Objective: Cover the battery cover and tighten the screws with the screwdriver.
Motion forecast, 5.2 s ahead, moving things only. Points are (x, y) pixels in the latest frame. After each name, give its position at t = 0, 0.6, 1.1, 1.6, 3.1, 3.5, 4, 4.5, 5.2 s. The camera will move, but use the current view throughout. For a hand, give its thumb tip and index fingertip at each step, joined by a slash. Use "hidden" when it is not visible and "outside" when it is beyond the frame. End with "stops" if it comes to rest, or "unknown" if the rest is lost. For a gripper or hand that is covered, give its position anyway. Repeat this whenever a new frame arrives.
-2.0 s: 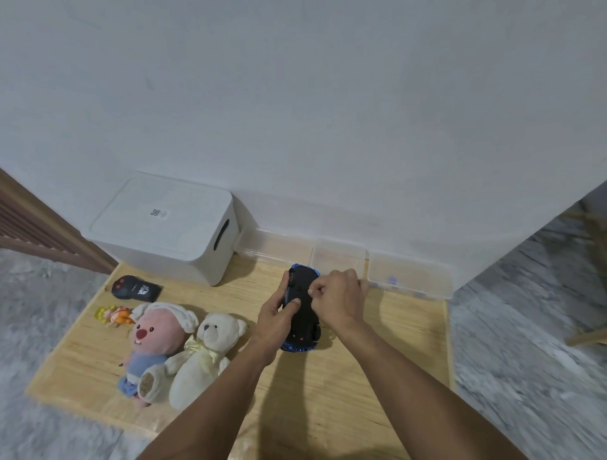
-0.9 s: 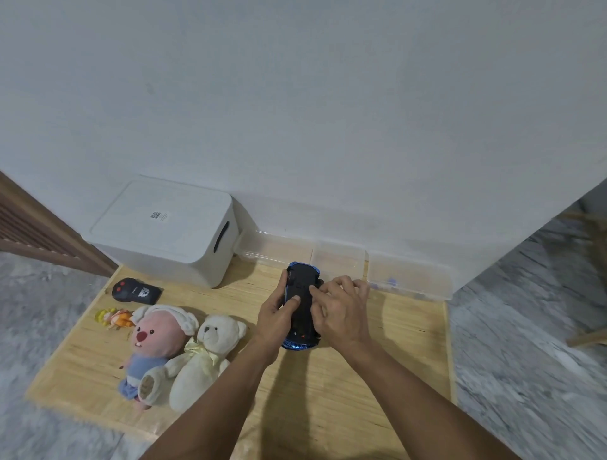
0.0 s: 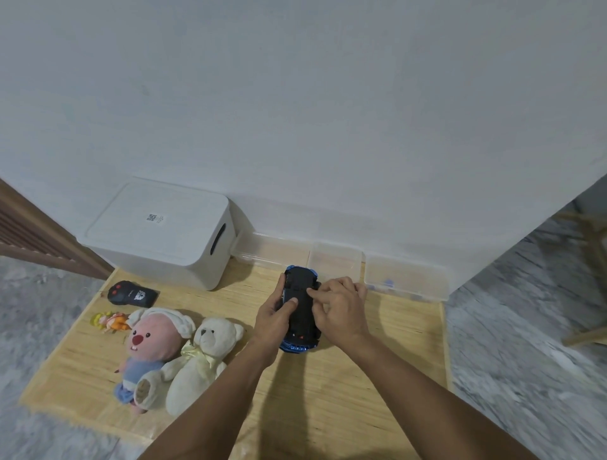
small screwdriver: hidden (338, 317) (339, 300) (321, 286) (318, 281) (318, 280) (313, 278) (312, 284) (315, 288)
right hand: (316, 302)/(307, 294) (340, 318)/(347, 307) (343, 308)/(336, 297) (325, 282)/(325, 272) (322, 275)/(323, 264) (321, 275)/(321, 264) (317, 273)/(314, 264) (314, 271)/(323, 280) (319, 281)/(321, 283)

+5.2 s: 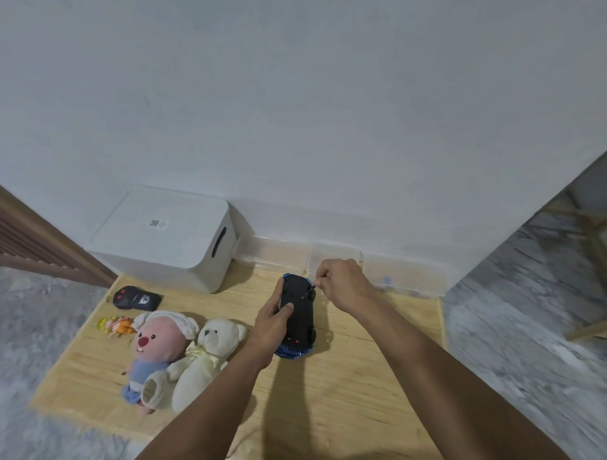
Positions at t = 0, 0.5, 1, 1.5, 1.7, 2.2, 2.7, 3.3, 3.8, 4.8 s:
blue toy car: (296, 316) (287, 313) (282, 311) stops
small screwdriver: (314, 286) (309, 285) (302, 284) (300, 286) (302, 285) (298, 284) (303, 284) (299, 289) (305, 291) (304, 286)
left hand: (290, 305)/(284, 278) (281, 301)/(278, 273) (276, 299)/(275, 272) stops
right hand: (318, 279)/(320, 282) (314, 275)/(317, 280) (305, 272)/(309, 279) (303, 275)/(310, 286) (314, 277)/(313, 278) (305, 277)/(305, 278) (306, 272)/(310, 278) (305, 277)/(307, 281) (309, 278)/(314, 289) (314, 276)/(316, 283)

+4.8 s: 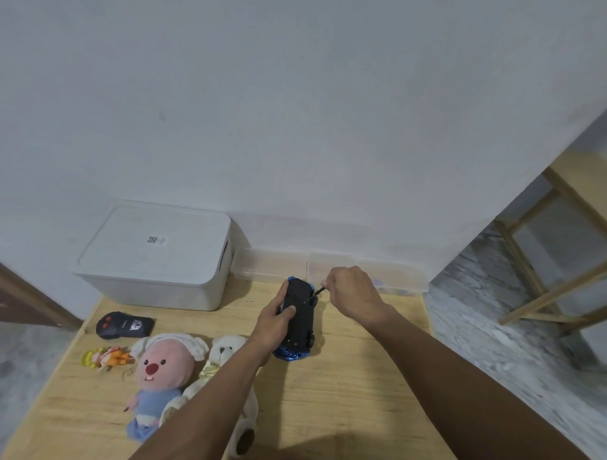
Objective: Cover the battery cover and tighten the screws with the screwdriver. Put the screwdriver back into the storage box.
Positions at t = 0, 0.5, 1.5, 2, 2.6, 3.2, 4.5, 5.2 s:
blue toy car: (297, 318) (298, 319) (301, 319) (298, 312) (292, 323) (301, 324) (289, 365) (288, 377)
small screwdriver: (319, 291) (318, 295) (322, 298) (320, 297) (332, 305) (323, 295) (306, 320) (299, 268)
left hand: (292, 307)/(287, 280) (293, 307)/(289, 281) (295, 310)/(293, 282) (294, 305)/(292, 276) (290, 311)/(276, 285) (300, 320)/(297, 307) (307, 369)/(289, 341) (251, 274)/(254, 273)
right hand: (329, 281)/(330, 288) (324, 290)/(325, 291) (339, 297)/(330, 294) (333, 286)/(329, 302) (339, 305)/(333, 307) (329, 304)/(322, 303) (312, 332)/(306, 334) (298, 276)/(293, 278)

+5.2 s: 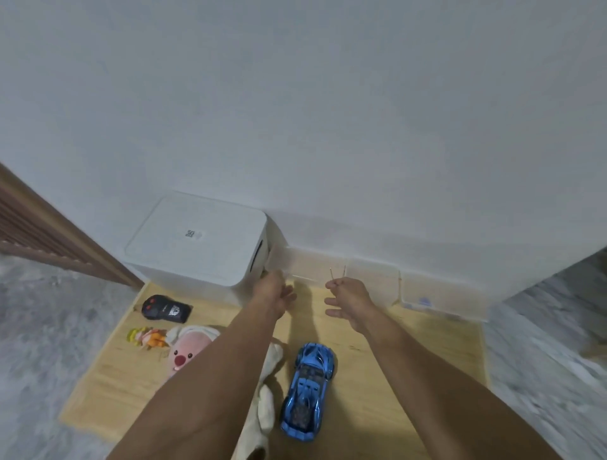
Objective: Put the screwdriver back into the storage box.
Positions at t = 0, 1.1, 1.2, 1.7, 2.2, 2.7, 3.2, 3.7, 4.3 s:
small screwdriver: (333, 278) (327, 275) (322, 272) (299, 271) hidden hidden hidden hidden hidden
long clear plastic box: (305, 267) (308, 265) (308, 264) (307, 263) (308, 262) (309, 263) (322, 264) (313, 270) (313, 270)
left hand: (284, 276)/(287, 275) (289, 252)/(288, 255) (288, 251)/(292, 256) (290, 258)/(292, 261) (296, 279)/(277, 257) (290, 299)/(283, 266) (296, 291)/(296, 265) (315, 296)/(328, 264) (316, 297)/(330, 264)
right hand: (332, 286)/(326, 287) (328, 277)/(328, 277) (332, 279)/(326, 274) (337, 283)/(342, 274) (340, 293)/(329, 278) (337, 305)/(331, 277) (354, 296)/(346, 283) (376, 310)/(365, 284) (370, 299)/(412, 273)

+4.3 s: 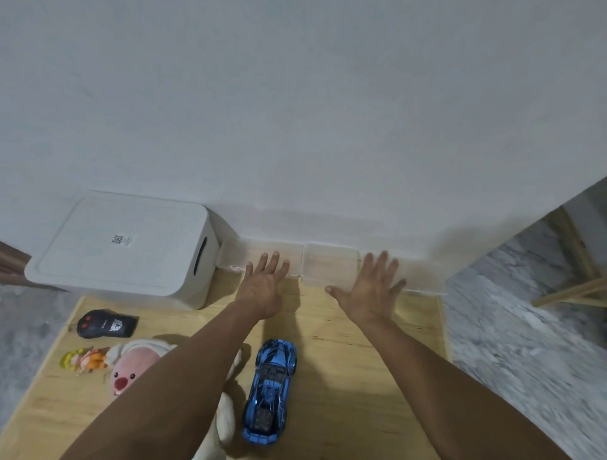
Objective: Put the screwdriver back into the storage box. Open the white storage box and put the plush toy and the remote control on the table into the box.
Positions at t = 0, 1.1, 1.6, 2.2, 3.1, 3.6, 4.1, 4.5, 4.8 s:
white storage box lid: (121, 241) (121, 241) (121, 241) (119, 246) (113, 236) (96, 220) (202, 260) (332, 317) (380, 365)
left hand: (274, 292)/(286, 255) (276, 289)/(281, 260) (188, 332)/(192, 312) (38, 308)/(34, 304) (24, 270)/(34, 269) outside (119, 272)/(105, 275) (265, 329)/(250, 329) (306, 384)/(303, 380)
right hand: (329, 287)/(371, 255) (340, 289)/(349, 250) (261, 321)/(260, 291) (156, 282)/(178, 279) (156, 271)/(175, 267) (147, 249)/(170, 250) (268, 301)/(282, 300) (404, 366)/(414, 372) (457, 412)/(464, 418)

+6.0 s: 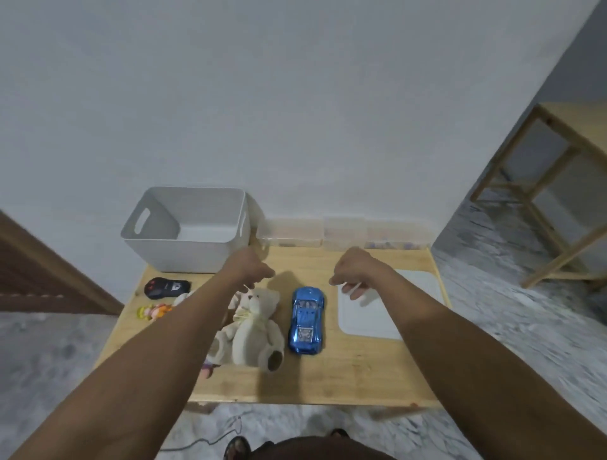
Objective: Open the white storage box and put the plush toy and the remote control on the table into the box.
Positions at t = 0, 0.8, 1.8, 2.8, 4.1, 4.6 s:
pink plush toy in blue outfit: hidden (197, 332) (128, 204) (175, 223) (175, 232) (175, 232)
white teddy bear: (251, 330) (250, 337) (179, 201) (200, 222) (144, 221) (144, 221)
left hand: (273, 273)/(262, 277) (210, 328)/(209, 295) (149, 193)/(144, 171) (184, 219)/(182, 208) (153, 218)/(137, 219) (136, 283)/(133, 287)
right hand: (331, 284)/(339, 282) (245, 318)/(257, 297) (183, 176)/(194, 150) (211, 215)/(215, 203) (157, 220)/(165, 218) (163, 283)/(160, 279)

